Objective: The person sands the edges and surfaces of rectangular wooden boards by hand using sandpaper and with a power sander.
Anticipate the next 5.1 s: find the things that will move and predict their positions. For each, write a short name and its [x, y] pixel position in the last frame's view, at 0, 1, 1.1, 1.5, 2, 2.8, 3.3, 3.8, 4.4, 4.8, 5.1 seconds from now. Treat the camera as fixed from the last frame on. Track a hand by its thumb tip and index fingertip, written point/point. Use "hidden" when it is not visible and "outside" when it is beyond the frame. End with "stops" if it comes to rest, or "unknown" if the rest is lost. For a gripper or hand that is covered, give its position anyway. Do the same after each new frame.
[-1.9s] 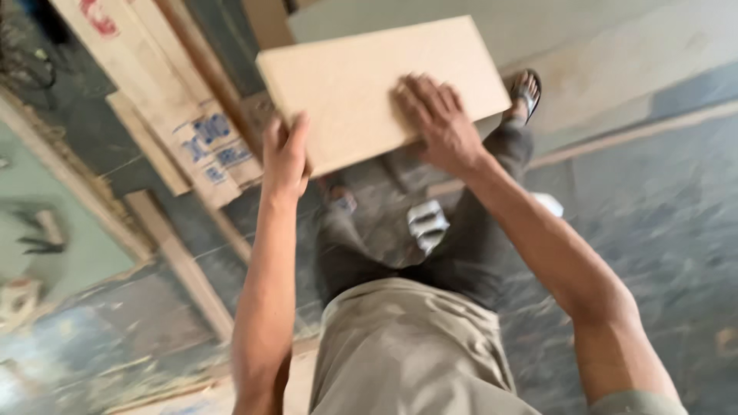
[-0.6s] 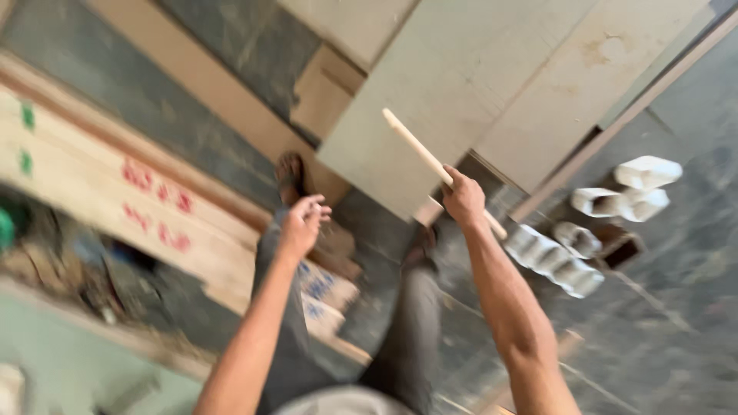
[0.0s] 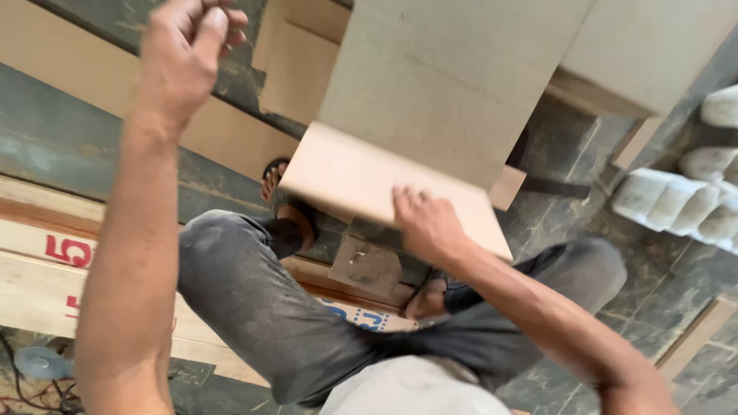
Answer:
short rectangular MDF board: [392, 190] [432, 105] [429, 105] [429, 114] [425, 119] [423, 121] [429, 123] [425, 122] stops
left hand: [216, 17]/[233, 10] [317, 116]/[313, 88] [321, 112]/[319, 87] [320, 119]/[321, 95] [316, 121]/[322, 101] [314, 123]/[319, 103] [317, 119]/[318, 113] stops
right hand: [418, 212]/[402, 178] [505, 172]/[519, 155] [502, 171]/[512, 156] [495, 183]/[503, 172] [494, 190]/[499, 183] stops

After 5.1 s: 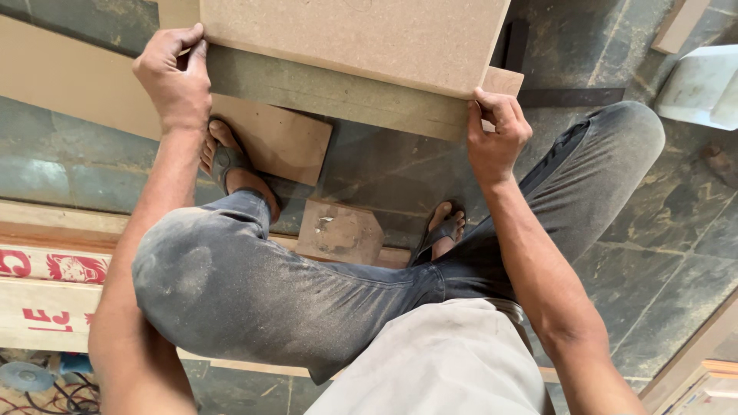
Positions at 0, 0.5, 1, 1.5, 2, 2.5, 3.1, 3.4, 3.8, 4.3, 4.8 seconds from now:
short rectangular MDF board: [351, 16] [353, 4] outside outside outside outside outside outside stops
left hand: [202, 41]/[201, 29] [201, 42]/[199, 28] outside outside outside outside [220, 20]/[204, 19] [223, 20]/[204, 18] outside outside outside
right hand: [473, 100]/[478, 91] [471, 98]/[478, 91] [471, 88]/[490, 66] [468, 89]/[483, 77] [498, 7]/outside outside outside outside [492, 15]/outside [486, 28]/[498, 12] [484, 29]/[497, 16]

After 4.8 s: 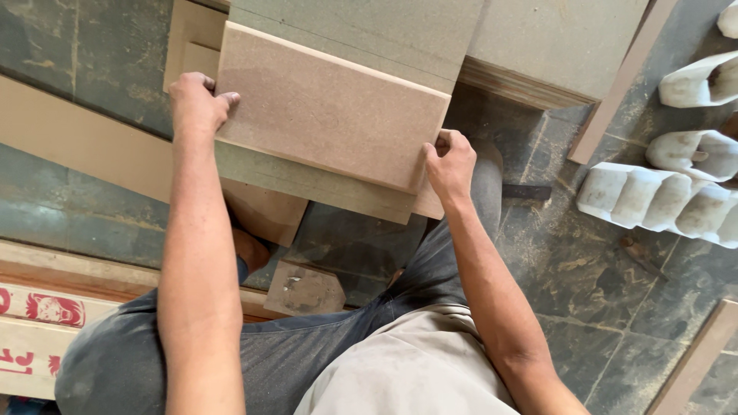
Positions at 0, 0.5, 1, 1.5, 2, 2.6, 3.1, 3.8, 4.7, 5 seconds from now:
left hand: [238, 99]/[218, 90] [246, 81]/[224, 59] [241, 65]/[227, 47] [231, 106]/[216, 108] [232, 107]/[214, 109] [230, 105]/[213, 104] [318, 110]/[312, 75] [220, 154]/[218, 142] unknown
right hand: [427, 143]/[437, 135] [428, 143]/[437, 137] [427, 143]/[437, 135] [426, 148]/[434, 141] [422, 161]/[429, 156] [421, 160]/[432, 152] [372, 155]/[378, 127] [359, 200]/[373, 177] unknown

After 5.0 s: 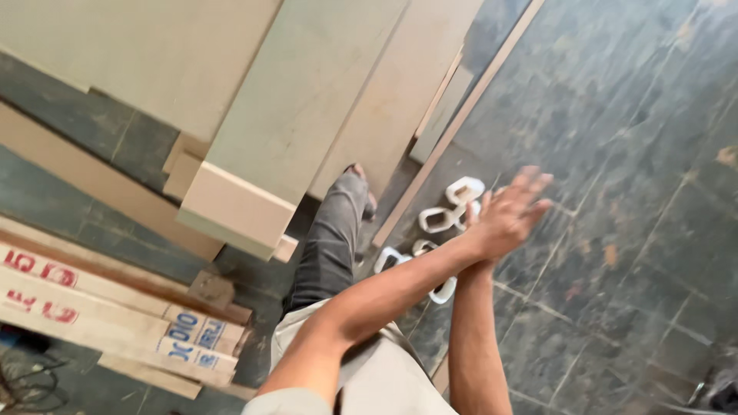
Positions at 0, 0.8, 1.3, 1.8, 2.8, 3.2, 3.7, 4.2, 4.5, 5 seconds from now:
left hand: [521, 186]/[512, 152] outside outside outside outside outside outside [318, 86]/[326, 48] [358, 9]/outside [387, 4]/outside
right hand: [498, 223]/[504, 201] outside outside outside outside outside outside outside outside/[349, 14] outside/[337, 33]

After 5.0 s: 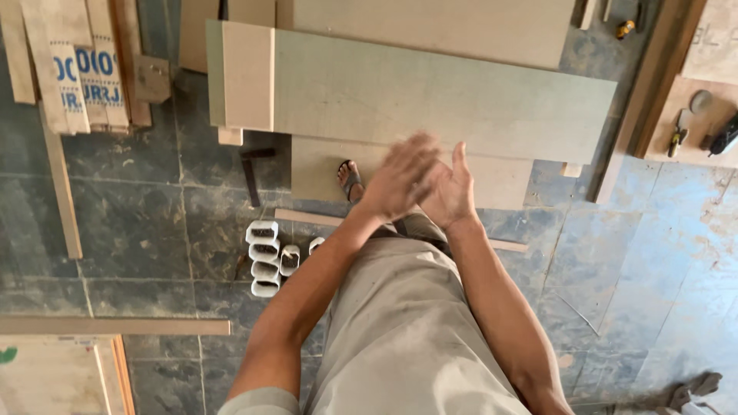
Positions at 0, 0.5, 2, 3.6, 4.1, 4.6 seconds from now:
left hand: [433, 175]/[437, 149] [468, 151]/[472, 149] [452, 155]/[450, 117] outside outside outside
right hand: [462, 145]/[409, 143] [467, 149]/[463, 124] [415, 184]/[414, 154] outside outside outside

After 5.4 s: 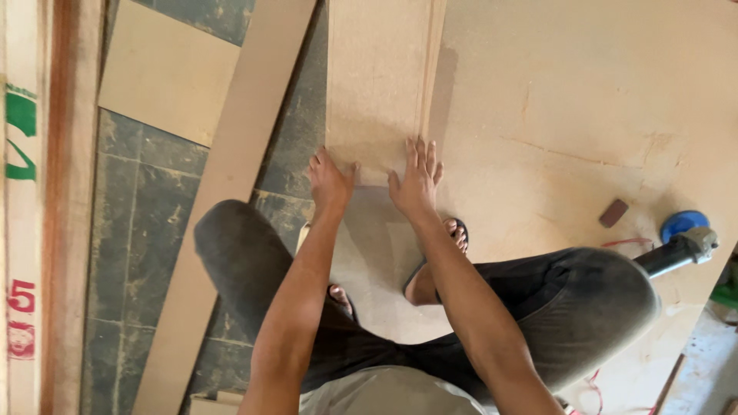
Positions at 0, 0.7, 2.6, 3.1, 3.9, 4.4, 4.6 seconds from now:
long rectangular MDF board: [377, 83] [337, 122] [422, 185] hidden hidden hidden hidden
left hand: [357, 166]/[321, 148] [318, 172]/[310, 193] [452, 193]/[436, 172] outside outside outside outside
right hand: [391, 175]/[412, 138] [374, 206]/[392, 171] [475, 259]/[498, 258] outside outside outside outside

